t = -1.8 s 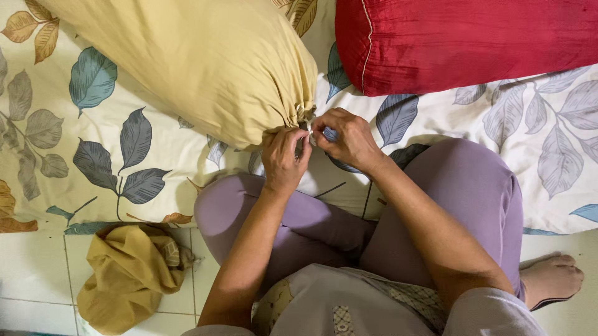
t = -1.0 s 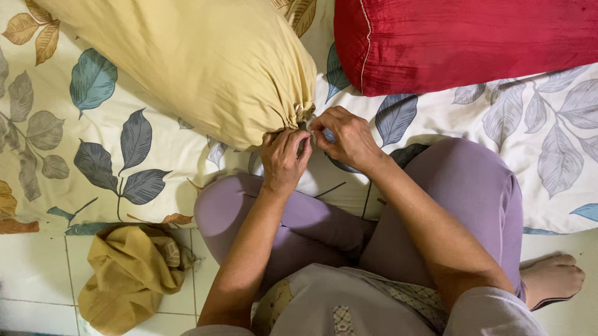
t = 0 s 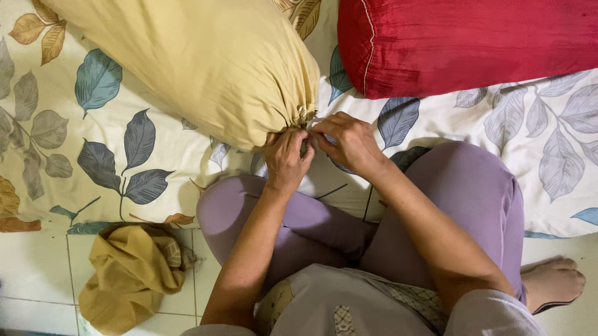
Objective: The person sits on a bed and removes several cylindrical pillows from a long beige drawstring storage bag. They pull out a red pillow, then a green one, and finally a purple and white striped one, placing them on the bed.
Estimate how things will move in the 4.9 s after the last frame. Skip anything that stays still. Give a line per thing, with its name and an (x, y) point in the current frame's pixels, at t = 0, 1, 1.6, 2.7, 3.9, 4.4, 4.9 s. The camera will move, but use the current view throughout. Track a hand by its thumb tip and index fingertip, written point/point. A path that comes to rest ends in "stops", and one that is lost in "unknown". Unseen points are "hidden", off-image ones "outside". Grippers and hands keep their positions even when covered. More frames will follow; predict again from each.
beige drawstring bolster cover: (206, 52) (200, 46) (194, 42) (199, 47) (167, 15) (163, 7) (154, 14)
left hand: (307, 140)/(304, 132) (310, 137)/(304, 133) (310, 139)/(306, 135) (304, 141)/(302, 133) (294, 130)/(294, 119) (298, 132)/(299, 122) (287, 129)/(289, 121)
right hand: (317, 138)/(315, 128) (318, 131)/(319, 124) (320, 130)/(321, 124) (332, 125)/(328, 122) (313, 137)/(309, 119) (313, 103)/(302, 108) (329, 98)/(317, 101)

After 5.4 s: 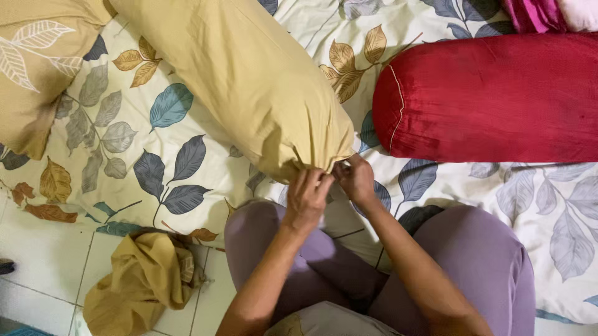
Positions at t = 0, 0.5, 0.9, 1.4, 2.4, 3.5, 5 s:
beige drawstring bolster cover: (238, 70) (245, 74) (240, 65) (249, 73) (252, 75) (249, 80) (251, 80)
green fuzzy pillow: hidden hidden hidden (329, 150) (329, 150) (329, 150) (310, 131)
left hand: (323, 181)/(326, 176) (311, 170)/(309, 162) (313, 172)/(311, 175) (311, 157)/(305, 148) (265, 168)/(261, 158) (278, 163)/(259, 159) (298, 159)/(301, 152)
right hand: (339, 164)/(338, 158) (333, 167)/(337, 160) (352, 150)/(350, 146) (344, 159)/(351, 136) (340, 141)/(342, 121) (329, 118)/(323, 97) (316, 146)/(332, 111)

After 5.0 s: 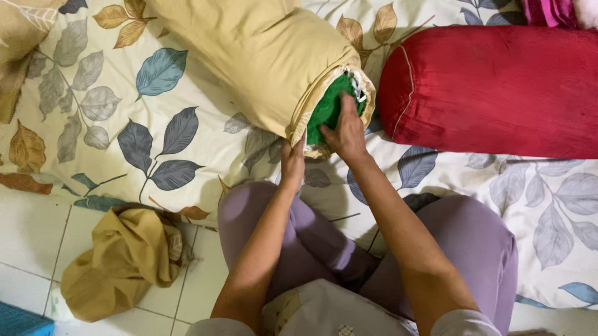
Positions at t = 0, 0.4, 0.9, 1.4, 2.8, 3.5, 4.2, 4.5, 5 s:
beige drawstring bolster cover: (252, 51) (252, 46) (254, 47) (253, 44) (262, 58) (263, 39) (259, 45) (263, 39) (256, 33)
green fuzzy pillow: (332, 107) (326, 162) (346, 162) (333, 134) (325, 175) (366, 131) (350, 129) (350, 131) (342, 147)
left hand: (297, 140)/(300, 133) (255, 125)/(258, 118) (302, 131)/(307, 97) (293, 69)/(290, 56) (257, 124)/(257, 119) (280, 88)/(278, 78) (258, 113)/(253, 106) (261, 100)/(263, 99) (259, 96)/(245, 90)
right hand: (319, 128)/(339, 92) (351, 169)/(347, 143) (311, 163)/(318, 122) (322, 178)/(313, 145) (361, 195)/(331, 179) (340, 119)/(346, 89) (297, 127)/(294, 112) (302, 114)/(297, 103) (326, 151)/(331, 119)

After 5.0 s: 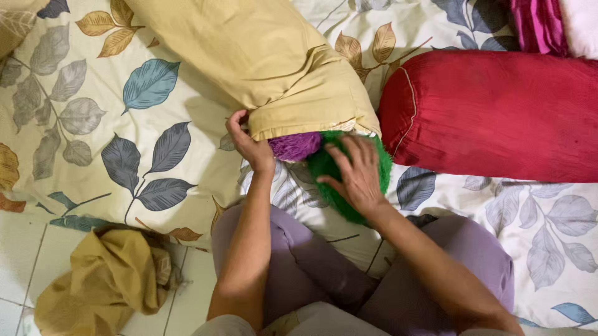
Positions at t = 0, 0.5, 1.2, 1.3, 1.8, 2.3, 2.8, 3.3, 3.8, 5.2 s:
beige drawstring bolster cover: (257, 51) (240, 51) (229, 37) (223, 36) (247, 53) (242, 50) (239, 53) (236, 50) (211, 41) (235, 51)
green fuzzy pillow: (348, 175) (369, 224) (373, 33) (359, 30) (372, 45) stops
purple and white striped fuzzy pillow: (293, 146) (293, 146) (293, 146) (293, 146) (304, 163) (324, 184) (343, 204) (363, 209) (361, 174) (357, 184)
left hand: (258, 115)/(243, 110) (305, 130)/(318, 121) (302, 125)/(300, 93) (302, 122)/(300, 89) (294, 144)/(271, 109) (236, 114)/(239, 119) (230, 76)/(217, 69) (331, 106)/(331, 109) (232, 90)/(230, 90) (252, 105)/(242, 111)
right hand: (328, 174)/(334, 143) (375, 226)/(370, 189) (367, 72)/(367, 29) (342, 89)/(332, 59) (317, 157)/(316, 150) (318, 155)/(327, 145) (352, 200)/(359, 196) (349, 196)/(357, 181) (369, 203)/(370, 191) (346, 194)/(349, 163)

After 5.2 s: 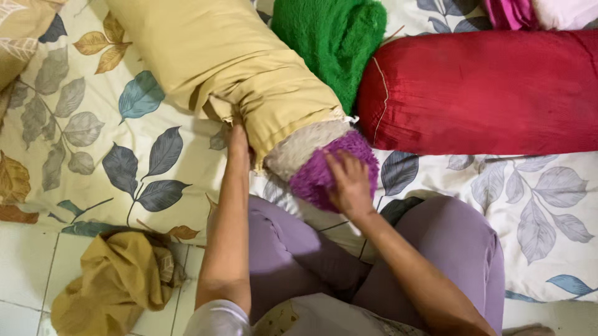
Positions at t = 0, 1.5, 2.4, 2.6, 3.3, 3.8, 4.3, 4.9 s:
beige drawstring bolster cover: (217, 56) (189, 113) (170, 100) (172, 97) (181, 58) (219, 49) (232, 84) (211, 111)
purple and white striped fuzzy pillow: (322, 163) (354, 175) (323, 150) (327, 139) (337, 137) (356, 126) (383, 169) (384, 162)
left hand: (237, 106)/(230, 113) (177, 92)/(169, 84) (235, 150)/(201, 149) (244, 154)/(237, 153) (268, 92)/(252, 71) (241, 114)/(246, 108) (231, 128)/(203, 113) (127, 120)/(130, 130)
right hand: (329, 181)/(328, 151) (375, 134)/(375, 127) (321, 193)/(315, 164) (328, 171)/(319, 147) (356, 123)/(354, 95) (336, 123)/(329, 117) (329, 148)/(343, 118) (334, 166)/(339, 125)

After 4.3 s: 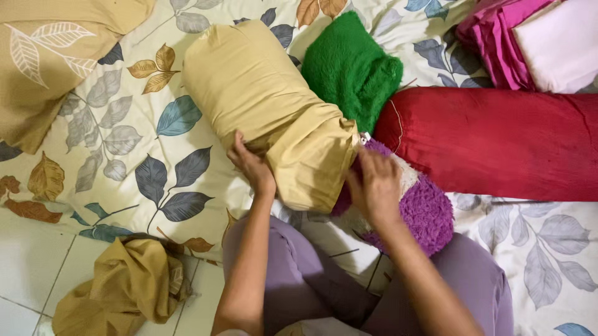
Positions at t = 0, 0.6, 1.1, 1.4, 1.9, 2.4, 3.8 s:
beige drawstring bolster cover: (266, 112) (246, 133) (221, 137) (202, 123) (211, 124) (198, 84) (212, 99)
purple and white striped fuzzy pillow: (397, 196) (397, 191) (376, 188) (353, 171) (360, 167) (321, 176) (342, 158)
left hand: (260, 149)/(238, 134) (176, 133)/(176, 141) (276, 158)/(278, 149) (240, 108)/(236, 102) (269, 175)/(240, 168) (189, 114)/(178, 97) (225, 142)/(213, 124)
right hand: (348, 174)/(363, 148) (349, 191)/(358, 155) (333, 198)/(338, 169) (364, 165)/(363, 155) (335, 173)/(323, 154) (352, 160)/(348, 147) (318, 155)/(304, 146)

